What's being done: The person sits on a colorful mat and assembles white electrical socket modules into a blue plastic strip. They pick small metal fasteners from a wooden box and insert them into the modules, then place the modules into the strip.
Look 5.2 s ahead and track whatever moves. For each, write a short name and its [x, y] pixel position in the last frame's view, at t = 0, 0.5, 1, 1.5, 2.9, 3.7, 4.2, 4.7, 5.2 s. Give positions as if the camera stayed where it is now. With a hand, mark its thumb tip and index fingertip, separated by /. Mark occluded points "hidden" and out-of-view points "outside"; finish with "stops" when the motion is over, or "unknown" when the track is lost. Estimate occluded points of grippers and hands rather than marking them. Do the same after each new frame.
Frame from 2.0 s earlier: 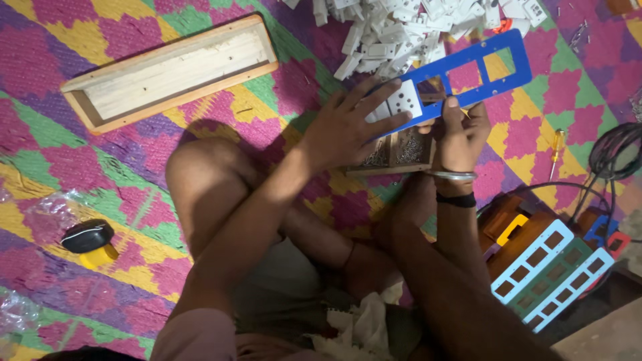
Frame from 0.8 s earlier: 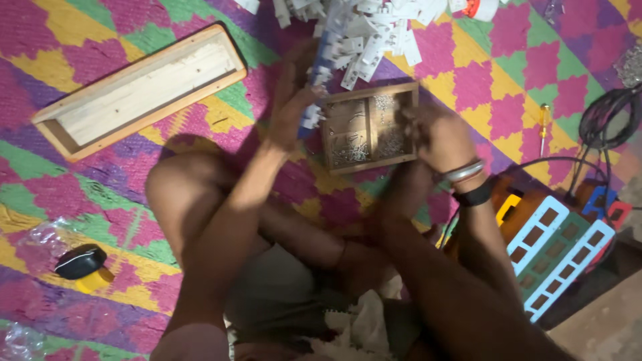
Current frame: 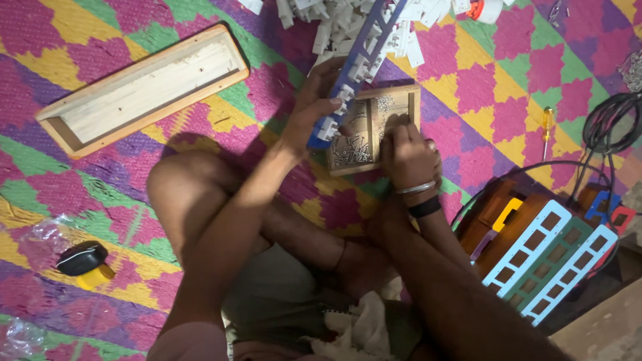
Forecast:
blue plastic strip: [359, 66] [372, 72] [372, 70] [375, 73] [381, 80] [385, 83] [385, 83] [370, 73] [370, 69]
left hand: [339, 106]/[344, 60] [340, 101]/[352, 63] [340, 102]/[352, 68] [333, 98]/[351, 68] [341, 109]/[355, 76] [343, 112]/[361, 81] [341, 111]/[361, 80] [332, 98]/[366, 102] [331, 102]/[346, 71]
right hand: [389, 135]/[393, 135] [387, 90]/[384, 92] [385, 86]/[381, 82] [386, 97]/[388, 88] [390, 106]/[392, 96] [392, 105]/[396, 103] [391, 114]/[398, 100] [378, 136]/[380, 111] [415, 122]/[409, 117]

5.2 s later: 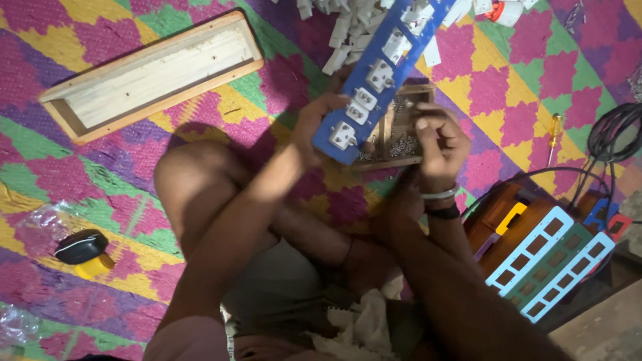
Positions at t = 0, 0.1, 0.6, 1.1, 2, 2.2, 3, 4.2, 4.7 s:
blue plastic strip: [384, 66] [384, 64] [381, 70] [398, 87] [402, 96] [402, 96] [407, 101] [419, 103] [328, 33]
left hand: [343, 98]/[358, 67] [345, 92]/[365, 78] [340, 104]/[353, 71] [364, 119]/[380, 84] [374, 130]/[388, 94] [375, 131]/[388, 94] [376, 137]/[393, 100] [386, 151]/[403, 108] [341, 81]/[290, 10]
right hand: [425, 122]/[419, 117] [407, 128]/[408, 120] [390, 141]/[389, 140] [417, 123]/[419, 123] [404, 107]/[407, 105] [403, 107]/[404, 104] [419, 93]/[423, 97] [460, 101]/[457, 103] [426, 37]/[436, 33]

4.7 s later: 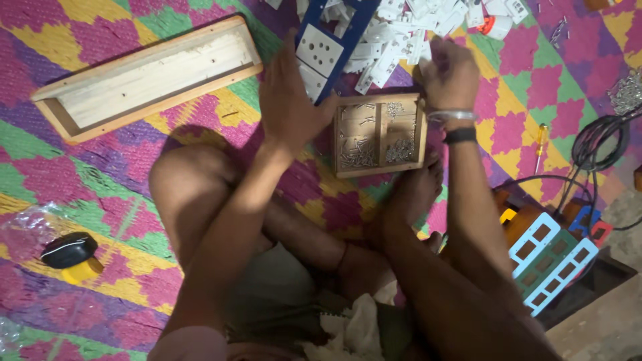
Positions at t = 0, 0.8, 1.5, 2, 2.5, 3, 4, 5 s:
blue plastic strip: [327, 40] [368, 74] [378, 92] [324, 39] [333, 44] [371, 75] [365, 70] [370, 79]
white five-hole socket module: hidden hidden hidden hidden [426, 34] [391, 72] [379, 60] [386, 74]
narrow white switch module: hidden [415, 87] [389, 92] hidden hidden hidden hidden hidden
left hand: [339, 87]/[290, 16] [341, 120]/[336, 50] [343, 121]/[356, 64] [319, 83]/[278, 9] [321, 87]/[294, 12] [345, 120]/[342, 53] [353, 108]/[330, 41] [357, 117]/[342, 51]
right hand: [421, 47]/[431, 43] [421, 103]/[424, 91] [391, 104]/[402, 99] [381, 70]/[387, 59] [425, 34]/[441, 22] [395, 91]/[410, 73] [365, 146]/[367, 130] [375, 141]/[368, 136]

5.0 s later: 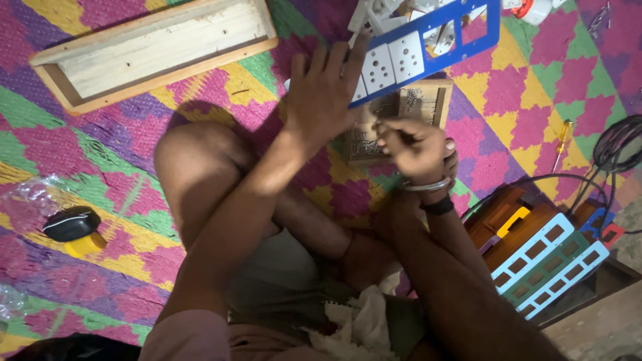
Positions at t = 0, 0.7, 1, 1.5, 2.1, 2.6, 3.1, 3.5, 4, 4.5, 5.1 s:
blue plastic strip: [389, 62] [394, 75] [396, 78] [382, 51] [395, 72] [401, 93] [407, 92] [411, 103] [371, 77] [385, 83] [393, 92]
white five-hole socket module: [406, 57] [410, 70] [413, 71] [398, 41] [412, 65] [416, 88] [425, 84] [418, 94] [385, 52] [400, 64] [409, 73]
small metal screw: [378, 121] [414, 91] hidden hidden hidden hidden hidden hidden hidden hidden hidden
left hand: [371, 102]/[362, 30] [362, 106]/[369, 41] [363, 117]/[371, 45] [362, 98]/[350, 23] [363, 103]/[370, 39] [365, 113]/[383, 56] [375, 132]/[384, 60] [370, 134]/[421, 107] [360, 120]/[372, 37] [361, 112]/[379, 54] [366, 119]/[389, 62]
right hand: [388, 129]/[381, 123] [422, 96]/[420, 88] [422, 94]/[425, 89] [375, 132]/[379, 126] [411, 116]/[405, 113] [428, 77]/[430, 76] [477, 92]/[475, 100] [469, 90]/[477, 86] [407, 143]/[408, 134] [413, 127]/[415, 125] [425, 90]/[422, 88]

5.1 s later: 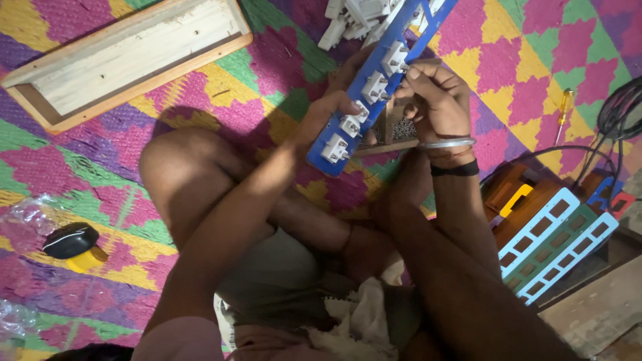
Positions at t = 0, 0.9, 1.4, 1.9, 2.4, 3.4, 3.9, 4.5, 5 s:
blue plastic strip: [380, 78] [378, 78] [371, 72] [371, 69] [378, 73] [390, 93] [389, 91] [395, 96] [398, 102]
white five-hole socket module: [395, 57] [391, 58] [382, 50] [383, 48] [391, 52] [404, 88] [396, 87] [403, 90] [411, 95]
left hand: [354, 110]/[374, 47] [344, 98]/[383, 99] [339, 89]/[376, 87] [341, 91]/[380, 88] [351, 100]/[369, 42] [370, 129]/[398, 65] [368, 127]/[393, 65] [381, 129]/[400, 63] [377, 143]/[398, 79]
right hand: [415, 72]/[411, 71] [404, 68]/[409, 65] [394, 107]/[390, 79] [417, 112]/[410, 120] [400, 121]/[396, 112] [416, 78]/[421, 76] [413, 78]/[416, 75] [423, 70]/[428, 77] [435, 76]/[456, 76]

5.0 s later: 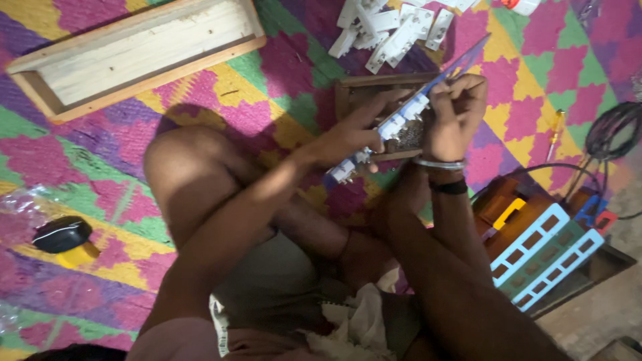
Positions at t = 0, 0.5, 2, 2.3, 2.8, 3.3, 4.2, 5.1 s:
blue plastic strip: [401, 112] [405, 96] [353, 52] [361, 65] [323, 28] [323, 32] [358, 65] [352, 56]
white five-hole socket module: [414, 106] [420, 89] [364, 46] [376, 62] [336, 12] [336, 18] [374, 62] [365, 48]
narrow white switch module: hidden hidden [433, 56] [405, 50] [366, 0] [362, 2] [397, 52] [390, 36]
narrow white switch module: hidden hidden hidden hidden hidden [427, 49] [414, 44] [407, 29]
left hand: [379, 150]/[402, 90] [367, 137]/[397, 76] [341, 85]/[329, 9] [349, 102]/[347, 28] [322, 64]/outside [328, 66]/outside [348, 100]/[347, 26] [344, 86]/[334, 9]
right hand: [437, 89]/[458, 90] [469, 83]/[461, 85] [441, 71]/[443, 66] [407, 65]/[415, 58] [427, 28]/[424, 23] [424, 48]/[433, 27] [416, 66]/[421, 52] [362, 145]/[368, 121]

